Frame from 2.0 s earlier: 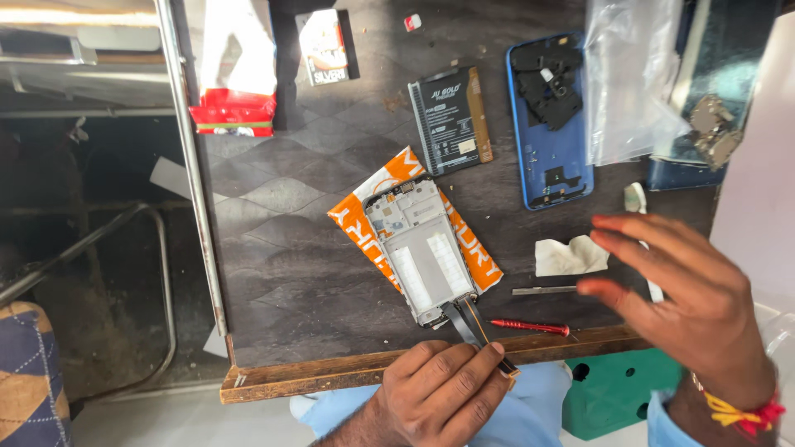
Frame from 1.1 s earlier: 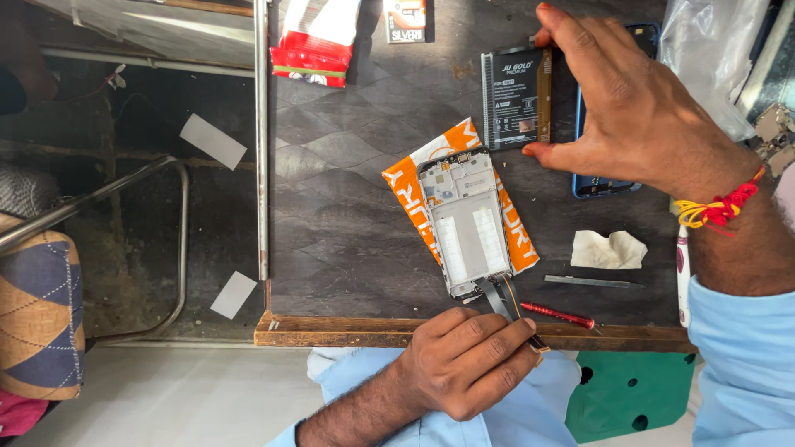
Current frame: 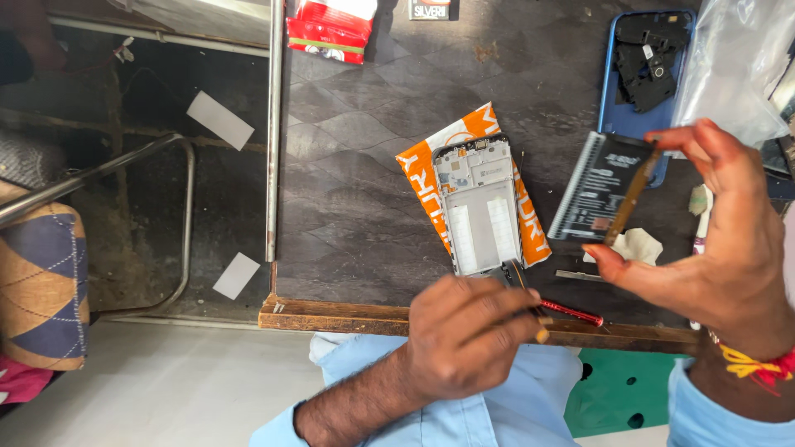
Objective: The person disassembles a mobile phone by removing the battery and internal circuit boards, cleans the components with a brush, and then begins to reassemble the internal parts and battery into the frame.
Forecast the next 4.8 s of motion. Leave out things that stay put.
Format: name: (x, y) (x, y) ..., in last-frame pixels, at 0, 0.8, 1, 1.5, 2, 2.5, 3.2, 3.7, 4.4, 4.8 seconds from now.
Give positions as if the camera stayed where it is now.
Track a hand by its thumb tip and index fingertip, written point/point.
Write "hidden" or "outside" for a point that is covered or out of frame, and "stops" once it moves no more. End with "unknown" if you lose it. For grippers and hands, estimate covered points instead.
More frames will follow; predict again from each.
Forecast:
black phone battery: (602, 190) (588, 217) (584, 213) (559, 199) (544, 199) (526, 205) (499, 220) (491, 224) (483, 228) (480, 228)
left hand: (512, 327)/(533, 317) (456, 208)/(449, 155) (448, 202)/(443, 175) (452, 204)/(464, 184) (445, 206)/(464, 185) (458, 206)/(465, 186) (450, 208)/(463, 178) (446, 235)/(453, 185) (443, 264)/(448, 199) (446, 265)/(449, 197)
right hand: (588, 246)/(695, 124) (575, 266)/(691, 174) (571, 257)/(680, 173) (556, 241)/(631, 155) (545, 245)/(608, 148) (531, 256)/(577, 150) (521, 267)/(542, 156) (530, 268)/(533, 163) (514, 278)/(523, 173) (520, 269)/(531, 173)

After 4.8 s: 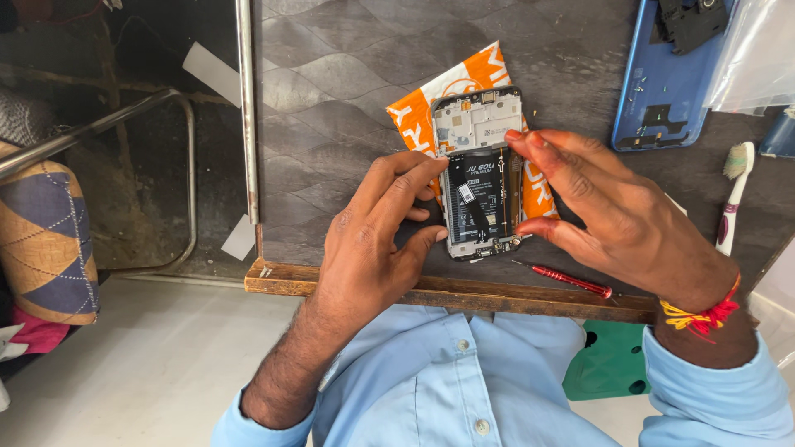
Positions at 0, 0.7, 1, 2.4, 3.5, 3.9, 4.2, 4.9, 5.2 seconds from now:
left hand: (441, 235)/(444, 160) (470, 208)/(449, 128) (459, 222)/(439, 142) (463, 177)/(450, 140) (457, 229)/(449, 139) (457, 239)/(447, 142) (457, 240)/(448, 138) stops
right hand: (524, 241)/(537, 130) (535, 197)/(532, 154) (519, 208)/(518, 156) (502, 190)/(515, 147) (534, 180)/(528, 129) (517, 193)/(516, 131) (512, 203)/(507, 139) stops

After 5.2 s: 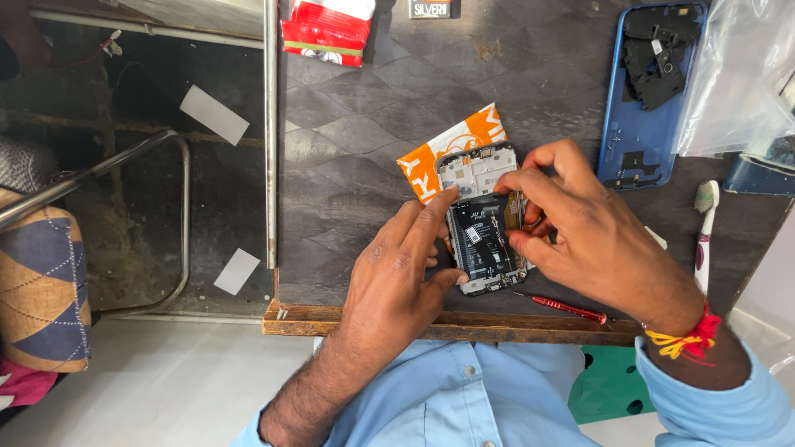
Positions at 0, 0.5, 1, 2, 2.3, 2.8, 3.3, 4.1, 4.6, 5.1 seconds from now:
left hand: (462, 279)/(453, 185) (463, 282)/(455, 188) (465, 286)/(455, 190) (465, 266)/(456, 202) (457, 268)/(469, 245) (456, 289)/(476, 266) (465, 287)/(475, 260) (472, 290)/(471, 266) (470, 290)/(469, 259) (469, 292)/(466, 256)
right hand: (513, 240)/(504, 186) (518, 238)/(499, 191) (515, 240)/(495, 189) (527, 248)/(495, 196) (521, 238)/(494, 202) (506, 218)/(492, 184) (540, 205)/(521, 182) (533, 216)/(511, 194) (521, 205)/(508, 196) (522, 211)/(509, 196)

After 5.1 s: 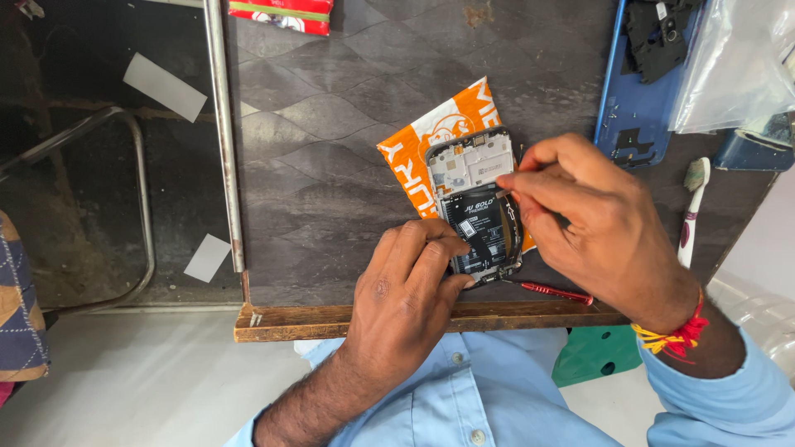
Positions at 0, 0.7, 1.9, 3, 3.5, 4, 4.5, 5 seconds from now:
black phone battery: (479, 226) (483, 226) (490, 229) (521, 195) (596, 45) (543, 46) (561, 39) (561, 39)
open phone frame with flex cables: (475, 207) (476, 205) (483, 208) (485, 206) (485, 211) (488, 212) (492, 208) (480, 198)
left hand: (464, 282)/(462, 246) (465, 280)/(457, 245) (467, 281)/(460, 229) (469, 282)/(461, 247) (473, 283)/(460, 238) (475, 282)/(458, 232) (477, 281)/(459, 229) (468, 273)/(443, 215)
right hand: (520, 195)/(507, 178) (522, 192)/(515, 173) (528, 202)/(529, 187) (571, 173)/(557, 152) (660, 9)/outside outside (558, 249)/(571, 204) (512, 266)/(542, 194)

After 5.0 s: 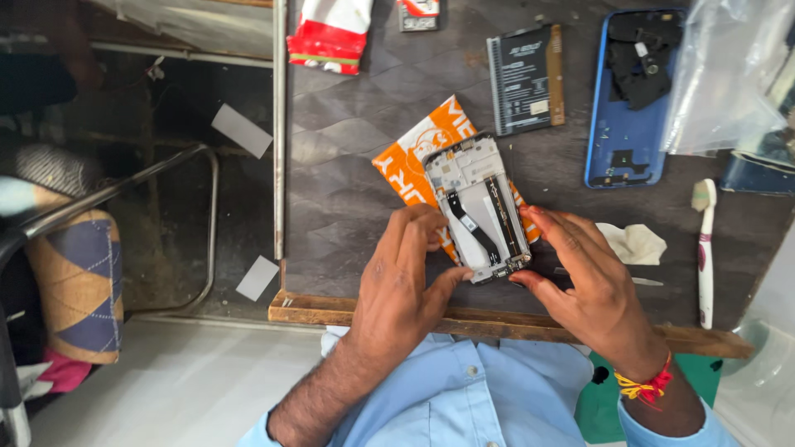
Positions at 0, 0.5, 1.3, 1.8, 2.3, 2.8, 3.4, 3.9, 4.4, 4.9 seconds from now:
open phone frame with flex cables: (478, 210) (464, 201) (465, 196) (467, 201) (433, 174) (429, 164) stops
left hand: (468, 277)/(442, 222) (437, 214)/(430, 176) (444, 200)/(436, 169) (435, 202)/(424, 167) (387, 190)/(368, 138) (379, 154)/(374, 140) (383, 151)/(383, 139) (382, 152)/(381, 138) (381, 151)/(380, 137) (362, 151)/(357, 136)
right hand: (515, 277)/(533, 206) (508, 267)/(489, 238) (484, 308)/(484, 246) (510, 272)/(520, 221) (491, 234)/(486, 176) (442, 273)/(442, 209) (431, 253)/(431, 190) (414, 242)/(417, 180) (408, 231)/(410, 168) (418, 224)/(419, 159)

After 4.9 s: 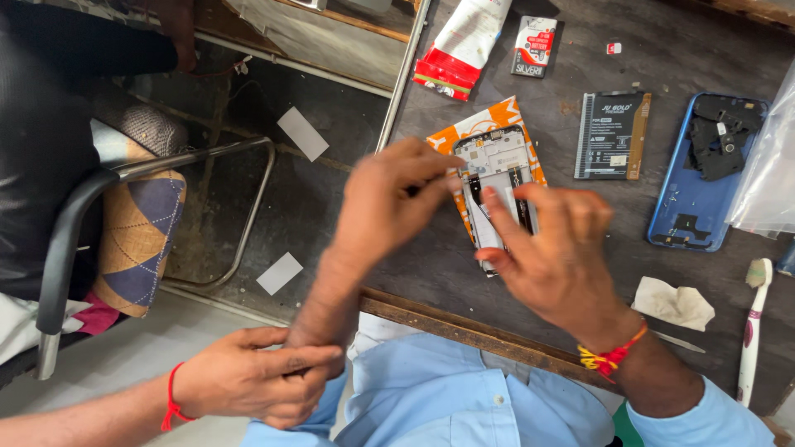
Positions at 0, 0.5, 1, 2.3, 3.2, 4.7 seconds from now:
left hand: (450, 176)/(449, 163) (275, 160)/(281, 169) (283, 190)/(287, 199) (453, 195)/(454, 182) (474, 195)/(465, 175) (513, 246)/(508, 187)

